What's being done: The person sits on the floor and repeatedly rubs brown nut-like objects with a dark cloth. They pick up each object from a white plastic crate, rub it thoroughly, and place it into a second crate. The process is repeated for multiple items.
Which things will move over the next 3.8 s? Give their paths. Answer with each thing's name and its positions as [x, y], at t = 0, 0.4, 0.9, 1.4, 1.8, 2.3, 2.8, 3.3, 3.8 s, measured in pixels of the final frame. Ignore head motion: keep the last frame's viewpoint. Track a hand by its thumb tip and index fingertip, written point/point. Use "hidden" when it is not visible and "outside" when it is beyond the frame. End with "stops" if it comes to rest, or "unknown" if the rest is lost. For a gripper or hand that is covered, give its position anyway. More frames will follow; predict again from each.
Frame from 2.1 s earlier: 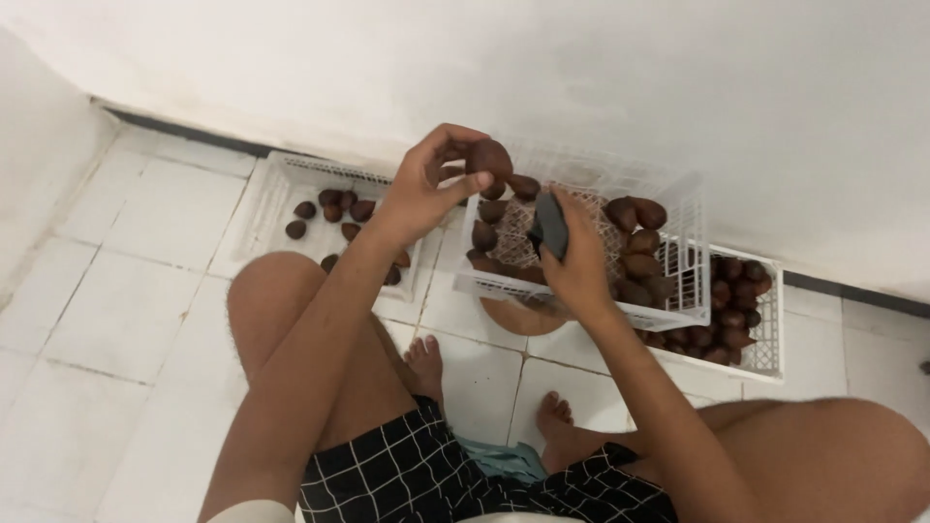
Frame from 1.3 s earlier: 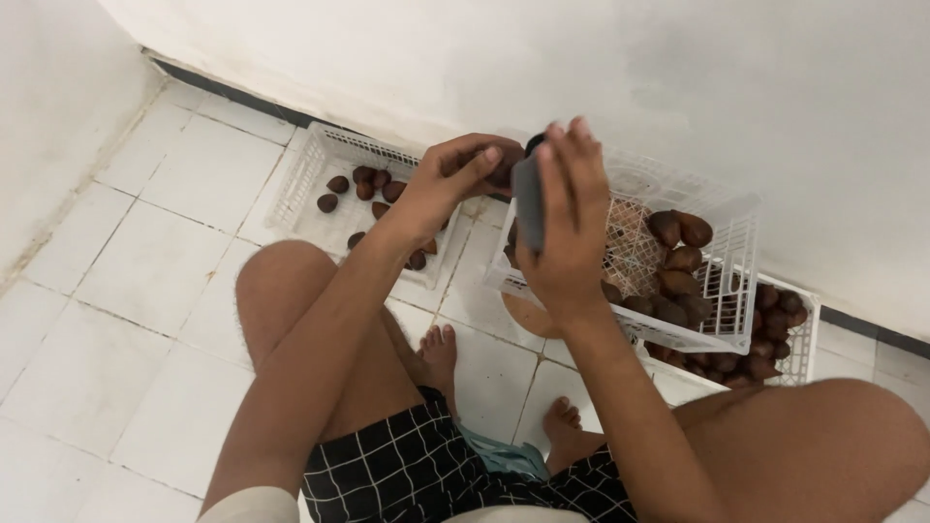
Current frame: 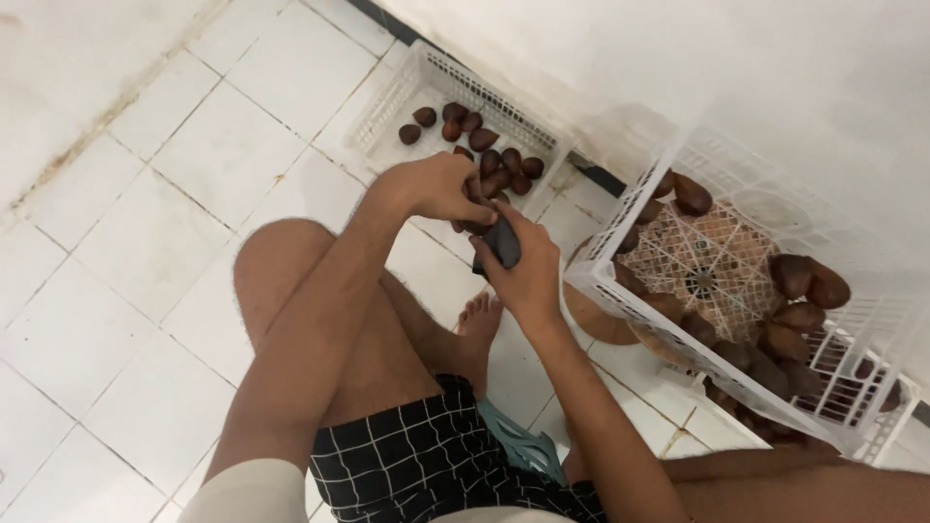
dark grey folded cloth: [497, 244] [478, 256] [480, 244] [492, 207] [618, 194] [916, 303] outside outside outside
brown snake fruit with orange tip: [783, 341] [783, 341] [783, 341] [783, 341] [783, 341] [783, 341] [783, 341] [781, 336] [807, 329]
left hand: [503, 221]/[473, 213] [477, 197]/[441, 189] [469, 161]/[440, 151] [511, 162]/[481, 141] [627, 196]/[612, 172] [718, 286]/[718, 261] [755, 315]/[756, 294] [749, 320]/[799, 333] [770, 335]/[824, 319]
right hand: [470, 242]/[497, 200] [463, 231]/[477, 217] [493, 213]/[492, 230] [493, 193]/[504, 195] [628, 193]/[659, 165] [926, 301]/outside outside outside outside

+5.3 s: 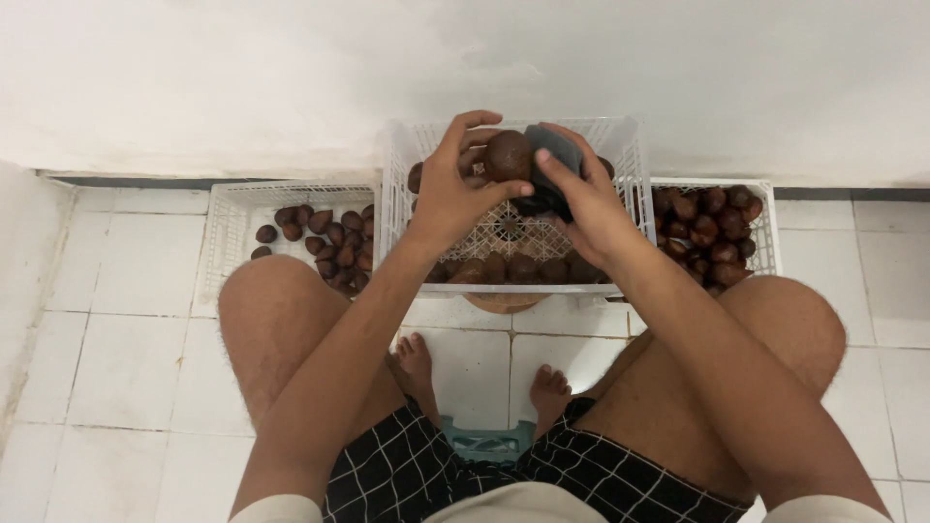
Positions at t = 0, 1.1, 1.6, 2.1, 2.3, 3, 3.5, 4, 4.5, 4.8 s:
dark grey folded cloth: [551, 167] [575, 149] [582, 143] [570, 140] [544, 149] [543, 186] [513, 174] [525, 162] [522, 167] [486, 158]
brown snake fruit with orange tip: [507, 155] [509, 148] [506, 144] [495, 135] [496, 140] [515, 167] [555, 136] [567, 141] [559, 160] [540, 156]
left hand: [534, 189]/[501, 126] [519, 180]/[505, 124] [510, 166]/[501, 123] [484, 133]/[496, 127] [489, 138]/[497, 132] [508, 162]/[508, 146] [522, 160]/[507, 145] [531, 157]/[521, 125] [539, 145]/[525, 122] [499, 125]/[488, 126]
right hand: [539, 150]/[544, 122] [578, 179]/[563, 110] [566, 169]/[559, 119] [556, 160]/[536, 123] [540, 166]/[508, 149] [512, 192]/[513, 136] [540, 164]/[566, 109] [556, 168]/[561, 102] [545, 174]/[540, 129] [537, 174]/[540, 118]

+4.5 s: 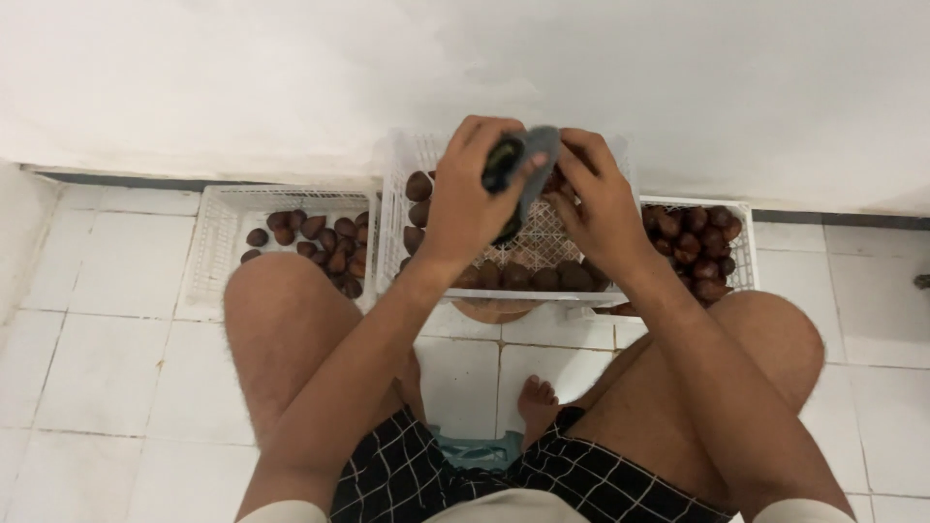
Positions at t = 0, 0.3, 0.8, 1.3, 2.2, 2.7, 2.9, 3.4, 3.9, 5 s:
dark grey folded cloth: [522, 174] [486, 166] [484, 171] [507, 192] [495, 165] [515, 192] [510, 190] [499, 165] [496, 224] [529, 220]
brown snake fruit with orange tip: [557, 170] [541, 164] [529, 181] [569, 128] [536, 172] [546, 152] [559, 155] [555, 171] [516, 187] [469, 187]
left hand: [539, 155]/[525, 132] [500, 135]/[488, 136] [505, 144]/[493, 145] [521, 152]/[535, 158] [504, 127]/[498, 125] [529, 144]/[520, 131] [518, 131]/[510, 127] [514, 169]/[499, 129] [527, 227]/[504, 166] [492, 214]/[458, 167]
right hand: [542, 183]/[539, 140] [536, 182]/[541, 129] [526, 200]/[531, 145] [562, 146]/[590, 98] [529, 188]/[532, 138] [532, 182]/[569, 121] [543, 176]/[587, 126] [537, 197]/[568, 151] [509, 204]/[526, 152] [514, 202]/[523, 185]

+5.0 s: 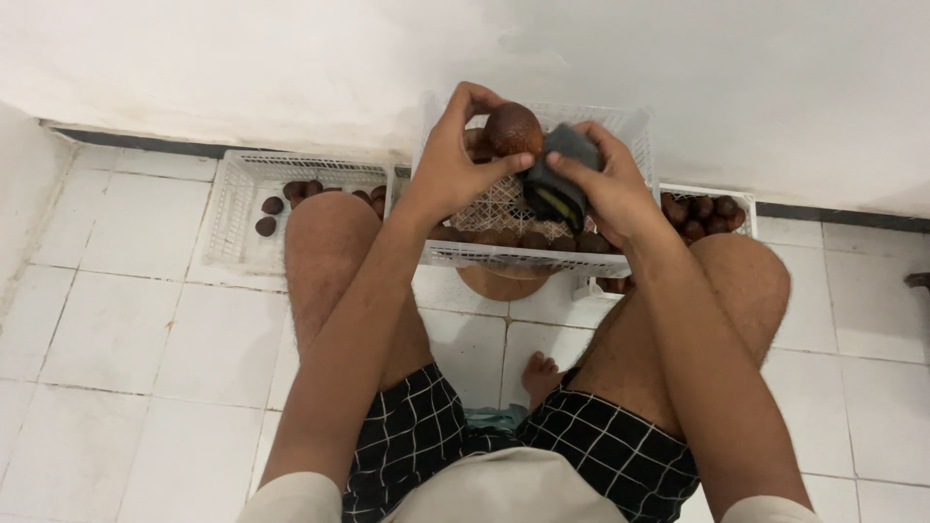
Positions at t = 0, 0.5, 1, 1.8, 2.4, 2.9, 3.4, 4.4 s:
dark grey folded cloth: [561, 174] [570, 130] [574, 125] [577, 130] [549, 164] [561, 174] [562, 167] [545, 173]
brown snake fruit with orange tip: [513, 132] [526, 137] [530, 134] [529, 125] [503, 144] [520, 141] [507, 153] [498, 162]
left hand: [534, 158]/[504, 113] [546, 170]/[519, 128] [535, 158]/[532, 98] [540, 162]/[529, 90] [513, 172]/[494, 119] [524, 169]/[513, 124] [513, 182]/[500, 126] [512, 191]/[511, 134]
right hand: [549, 155]/[557, 141] [547, 150]/[551, 99] [556, 145]/[562, 96] [561, 131]/[583, 68] [547, 178]/[550, 115] [561, 183]/[580, 130] [560, 176]/[587, 120] [552, 184]/[538, 133]

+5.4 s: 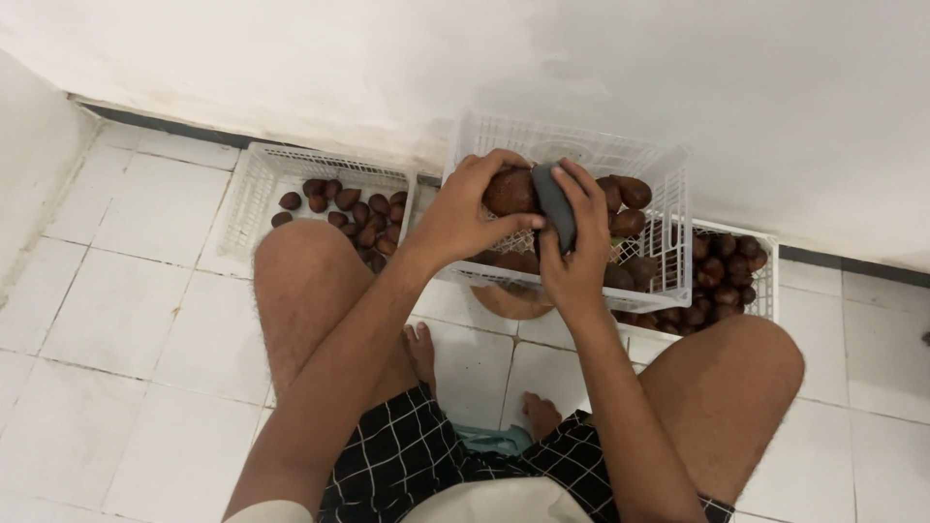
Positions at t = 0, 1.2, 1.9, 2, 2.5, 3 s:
dark grey folded cloth: [554, 208] [533, 193] [553, 184] [569, 184] [603, 207] [666, 228]
brown snake fruit with orange tip: [510, 193] [490, 163] [500, 167] [506, 170] [556, 187] [583, 219]
left hand: [541, 221]/[534, 164] [493, 180]/[484, 112] [514, 200]/[498, 142] [519, 200]/[496, 148] [558, 171]/[579, 154] [595, 223]/[610, 178]
right hand: [557, 218]/[556, 169] [538, 198]/[546, 145] [555, 195]/[571, 146] [565, 197]/[578, 153] [602, 225]/[596, 189] [653, 230]/[644, 205]

